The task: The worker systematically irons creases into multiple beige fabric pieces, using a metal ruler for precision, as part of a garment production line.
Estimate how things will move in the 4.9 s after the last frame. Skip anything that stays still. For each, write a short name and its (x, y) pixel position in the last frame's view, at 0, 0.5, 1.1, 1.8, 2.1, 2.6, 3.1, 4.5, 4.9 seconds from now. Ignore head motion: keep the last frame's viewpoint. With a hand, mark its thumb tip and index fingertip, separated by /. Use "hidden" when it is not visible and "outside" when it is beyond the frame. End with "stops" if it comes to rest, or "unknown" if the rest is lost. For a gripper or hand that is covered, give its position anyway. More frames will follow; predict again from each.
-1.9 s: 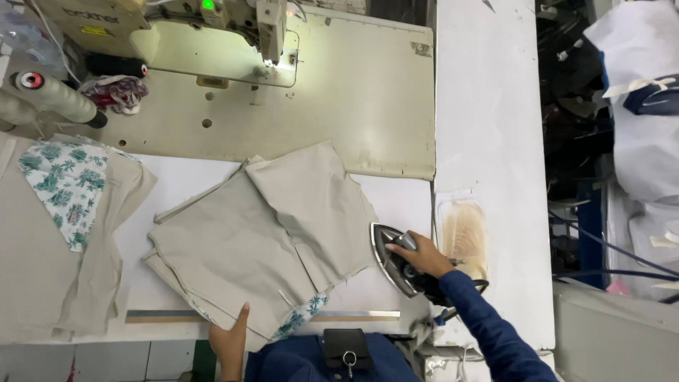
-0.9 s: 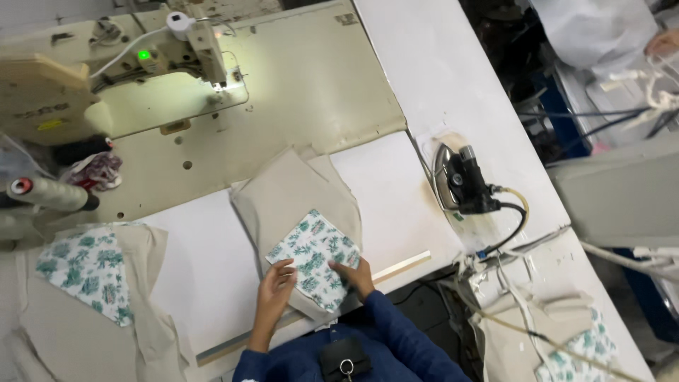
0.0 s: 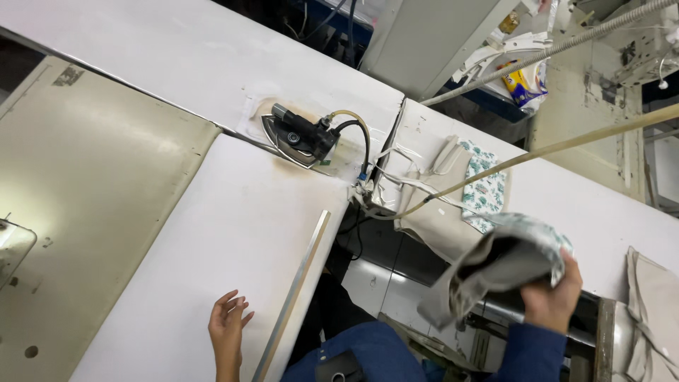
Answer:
long metal ruler: (292, 297) (292, 297) (292, 297) (292, 297) (292, 297) (292, 297) (292, 297) (239, 324) (238, 327)
beige shorts with floral pockets: (499, 265) (459, 199) hidden hidden hidden hidden hidden hidden hidden
beige shorts with floral pockets: outside outside outside outside (194, 381) (39, 378) (177, 313) (187, 304) (184, 303)
left hand: (241, 306)/(238, 299) (220, 365)/(213, 361) outside outside outside outside outside (304, 244)/(302, 237) (304, 232)/(303, 231)
right hand: (560, 254)/(554, 241) (429, 248)/(435, 242) outside (204, 284)/(204, 289) (335, 251)/(294, 229) (233, 123)/(225, 118) (294, 203)/(297, 188) (311, 218)/(306, 212) (313, 217)/(311, 212)

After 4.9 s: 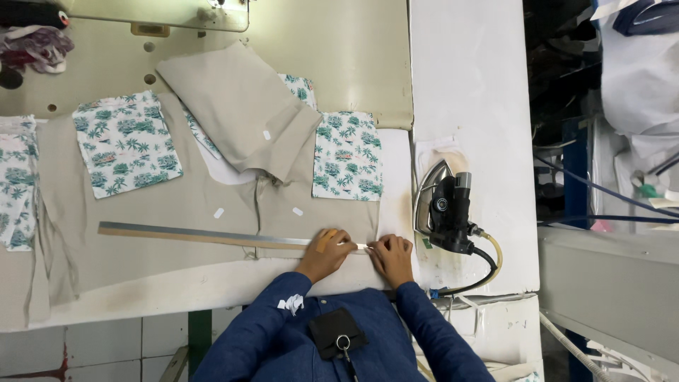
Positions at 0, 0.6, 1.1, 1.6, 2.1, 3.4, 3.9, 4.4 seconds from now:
black and steel steam iron: (443, 209) (438, 206) (405, 264) (356, 274) (304, 274) (261, 271) stops
long metal ruler: (236, 239) (240, 240) (233, 240) (234, 238) (236, 241) (227, 249) (228, 249) (176, 253)
left hand: (352, 257)/(353, 256) (349, 256)/(354, 259) (350, 256)/(352, 260) (298, 256)/(292, 254) (259, 262)/(259, 258) (225, 270)/(222, 258) (215, 258)/(212, 257) (217, 273)/(224, 247)
right hand: (369, 257)/(373, 251) (450, 185)/(477, 185) (401, 271)/(417, 274) (338, 289)/(359, 283) (294, 292)/(319, 287) (245, 286)/(273, 279) (244, 286)/(274, 281) (248, 290)/(275, 283)

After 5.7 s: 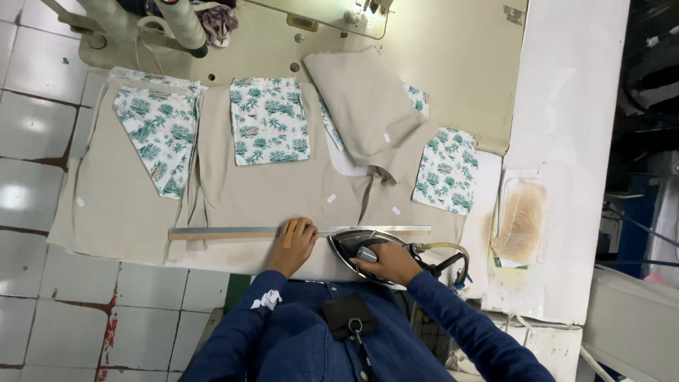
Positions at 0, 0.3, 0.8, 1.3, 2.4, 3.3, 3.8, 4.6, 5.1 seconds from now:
black and steel steam iron: (369, 255) (361, 253) (334, 254) (303, 251) (268, 250) (220, 243) (295, 249) (518, 244) (523, 236)
long metal ruler: (300, 231) (300, 231) (299, 231) (302, 229) (290, 232) (297, 227) (297, 227) (353, 260) (344, 240)
beige shorts with floral pockets: (345, 175) (345, 175) (345, 175) (345, 175) (345, 175) (345, 175) (345, 175) (345, 175) (335, 164)
left hand: (320, 242)/(314, 241) (304, 245)/(297, 242) (286, 242)/(277, 242) (247, 240)/(236, 241) (211, 240)/(207, 244) (94, 293)/(91, 290) (234, 210)/(236, 201) (373, 277)/(376, 263) (309, 219)/(312, 215)
right hand: (352, 267)/(367, 264) (338, 263)/(358, 262) (309, 268)/(331, 264) (278, 263)/(301, 260) (242, 271)/(269, 263) (183, 268)/(213, 251) (264, 262)/(290, 254) (546, 218)/(531, 242) (323, 141)/(321, 143)

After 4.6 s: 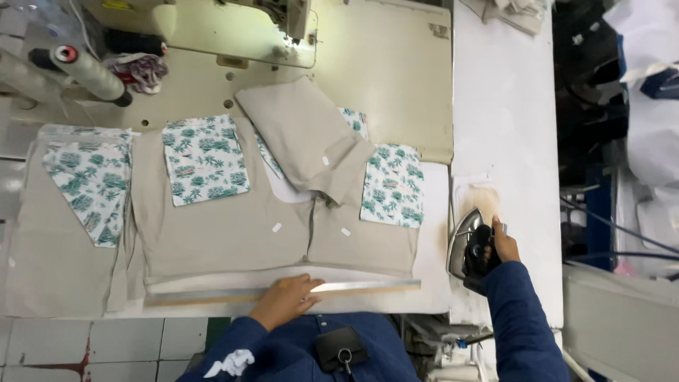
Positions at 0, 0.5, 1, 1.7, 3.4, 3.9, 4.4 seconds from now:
long metal ruler: (282, 292) (240, 277) stops
beige shorts with floral pockets: (292, 202) (279, 193) (296, 195) (289, 203) (317, 215) (287, 191) (272, 199)
left hand: (322, 304)/(325, 288) (246, 253)/(250, 248) (172, 223)/(179, 226) (174, 239)/(170, 232) (350, 170)/(331, 152) (131, 210)/(116, 186) (183, 148)/(158, 139)
right hand: (496, 220)/(487, 246) (256, 173)/(256, 175) (213, 186)/(205, 168) (264, 185)/(256, 146) (329, 291)/(329, 290) (467, 292)/(450, 261) (428, 156)/(427, 138)

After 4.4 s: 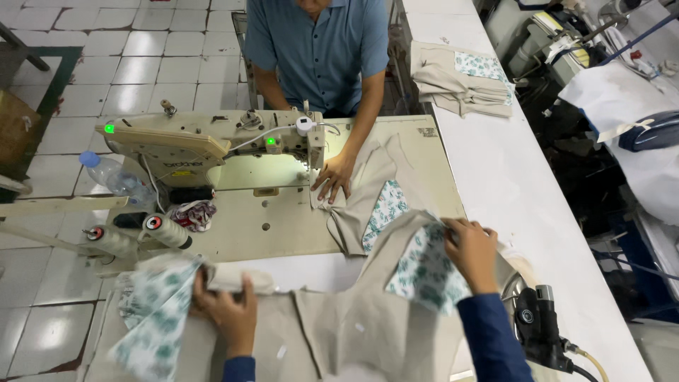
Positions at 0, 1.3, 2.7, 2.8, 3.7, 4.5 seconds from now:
black and steel steam iron: (534, 324) (534, 324) (534, 324) (534, 324) (534, 324) outside
long metal ruler: (462, 377) (462, 377) outside (363, 379) (364, 374) (368, 377)
beige shorts with floral pockets: (318, 313) (319, 303) (329, 325) stops
left hand: (247, 285)/(226, 280) (190, 377)/(186, 372) (358, 381)/(344, 375) (364, 379)/(355, 372) outside outside
right hand: (449, 248)/(444, 232) (473, 316)/(477, 325) (442, 377)/(442, 368) (459, 380)/(461, 370) outside/(474, 372) (525, 367)/(532, 378)

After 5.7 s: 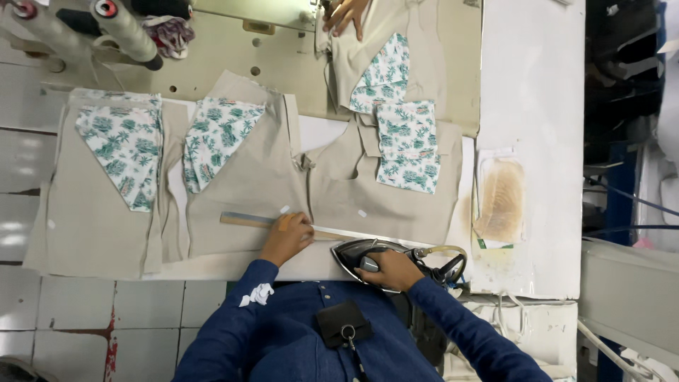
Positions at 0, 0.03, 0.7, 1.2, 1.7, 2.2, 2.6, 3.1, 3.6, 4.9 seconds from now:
black and steel steam iron: (373, 263) (371, 262) (336, 258) (345, 258) (319, 254) (288, 259) (261, 258) (248, 259) (223, 259) (474, 277)
long metal ruler: (334, 235) (335, 234) (332, 236) (286, 236) (283, 237) (282, 238) (276, 237) (269, 239) (271, 238) (296, 226)
left hand: (313, 249)/(309, 245) (314, 247)/(308, 244) (297, 239)/(297, 234) (253, 261)/(250, 242) (269, 251)/(262, 249) (242, 250)/(234, 252) (222, 251)/(212, 253) (200, 251)/(195, 254) (110, 264)/(115, 260) (301, 236)/(298, 232)
right hand: (356, 279)/(365, 271) (352, 277)/(362, 269) (314, 273)/(327, 264) (327, 269)/(335, 260) (295, 273)/(310, 264) (266, 279)/(286, 270) (236, 276)/(260, 267) (223, 282)/(244, 266) (194, 280)/(221, 267) (491, 247)/(483, 269)

